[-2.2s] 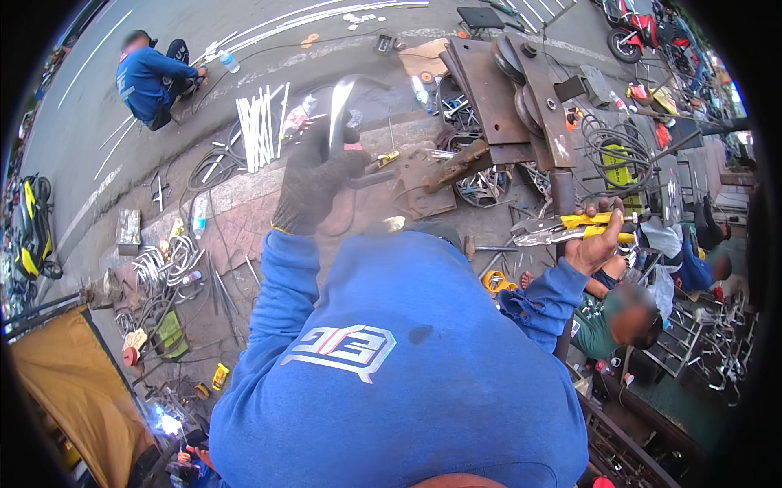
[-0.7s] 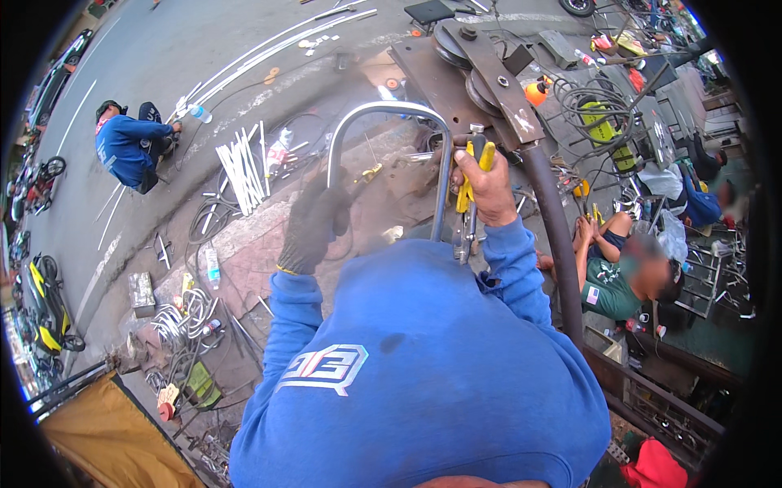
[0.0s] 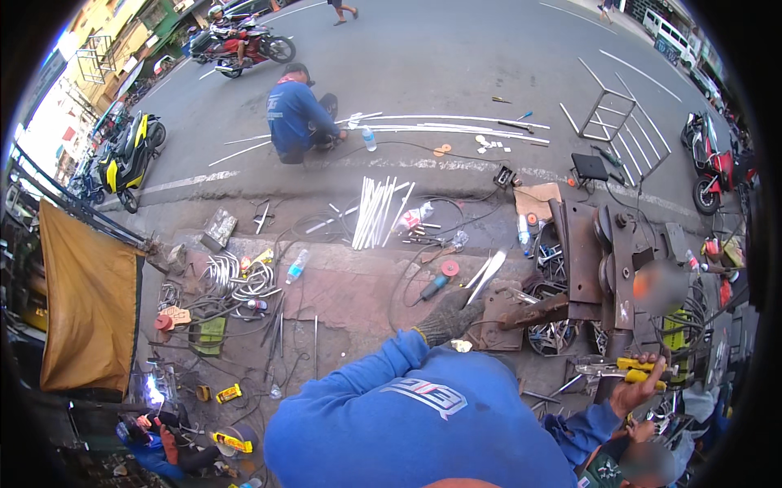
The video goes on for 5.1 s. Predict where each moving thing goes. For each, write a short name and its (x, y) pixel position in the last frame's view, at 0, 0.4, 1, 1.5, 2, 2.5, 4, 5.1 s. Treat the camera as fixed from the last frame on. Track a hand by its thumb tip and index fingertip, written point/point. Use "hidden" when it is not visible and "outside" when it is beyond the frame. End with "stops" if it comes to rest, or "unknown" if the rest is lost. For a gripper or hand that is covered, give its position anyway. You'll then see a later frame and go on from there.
U-shaped bent steel tube: (487, 273) (463, 275) (478, 284) (489, 321) (477, 307) (477, 306) (471, 305) (479, 310)
yellow-handled locking pliers: (621, 370) (652, 391) (633, 394) (642, 359) (625, 309) (625, 311) (625, 318) (624, 296)
left hand: (478, 305)/(474, 304) (459, 317)/(452, 312) (479, 305)/(470, 299) (488, 341)/(472, 343) (476, 328)/(464, 330) (477, 326)/(466, 330) (471, 321)/(458, 327) (478, 328)/(465, 332)
right hand: (661, 361)/(664, 347) (696, 390)/(701, 369) (682, 389)/(686, 372) (672, 382)/(672, 366) (656, 330)/(650, 318) (654, 329)/(650, 325) (615, 349)/(637, 348) (614, 326)/(637, 327)

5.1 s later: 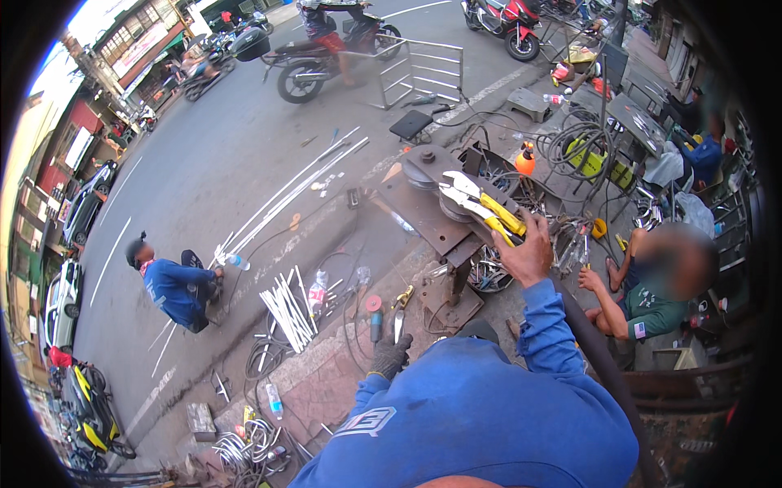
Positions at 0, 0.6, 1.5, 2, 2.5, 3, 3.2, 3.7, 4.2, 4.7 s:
U-shaped bent steel tube: (398, 323) (400, 321) (390, 303) (414, 330) (439, 347) (470, 362) (474, 372) (408, 403) (400, 423) (394, 428)
left hand: (410, 336)/(406, 346) (376, 345)/(376, 344) (345, 315)/(351, 318) (382, 335)/(374, 334) (431, 359)/(419, 352) (466, 372)/(451, 360) (462, 386)/(443, 385) (388, 407)/(367, 407) (392, 447)/(380, 452) (385, 451)/(373, 454)
right hand: (500, 233)/(523, 210) (443, 325)/(440, 311) (437, 278)/(426, 271) (473, 329)/(481, 306) (525, 385)/(529, 378) (516, 449)/(517, 451) (516, 469)/(516, 468) (575, 464)/(576, 462) (613, 439)/(612, 439) (554, 448)/(556, 446)

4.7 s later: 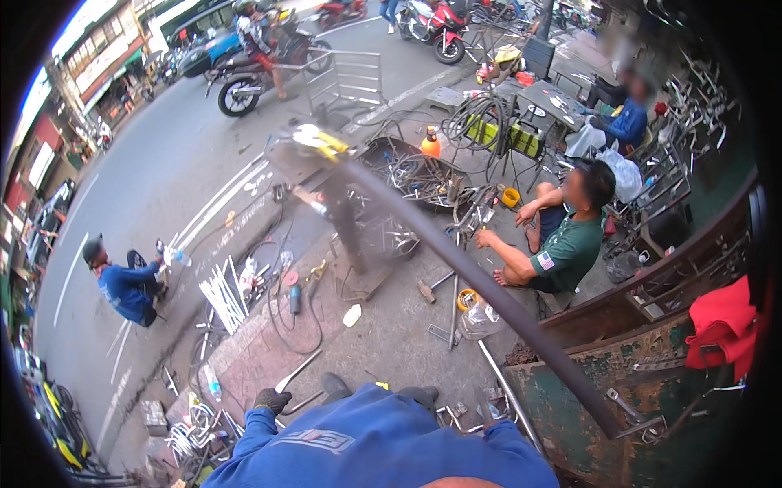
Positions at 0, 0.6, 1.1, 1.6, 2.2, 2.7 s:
U-shaped bent steel tube: (296, 372) (253, 396) (246, 378) (240, 362) (234, 362) (221, 333)
long straight steel pipe: (510, 393) (495, 380) (344, 312) (232, 165) (285, 173) (347, 168)
left hand: (288, 394)/(280, 401) (260, 397)/(262, 405) (269, 415)/(271, 422) (242, 370)/(245, 377) (242, 362)/(243, 374) (227, 343)/(227, 353)
right hand: (483, 402)/(487, 402) (415, 399)/(430, 397) (333, 339)/(348, 332) (229, 214)/(227, 211) (248, 192)/(255, 188) (288, 178)/(299, 169)

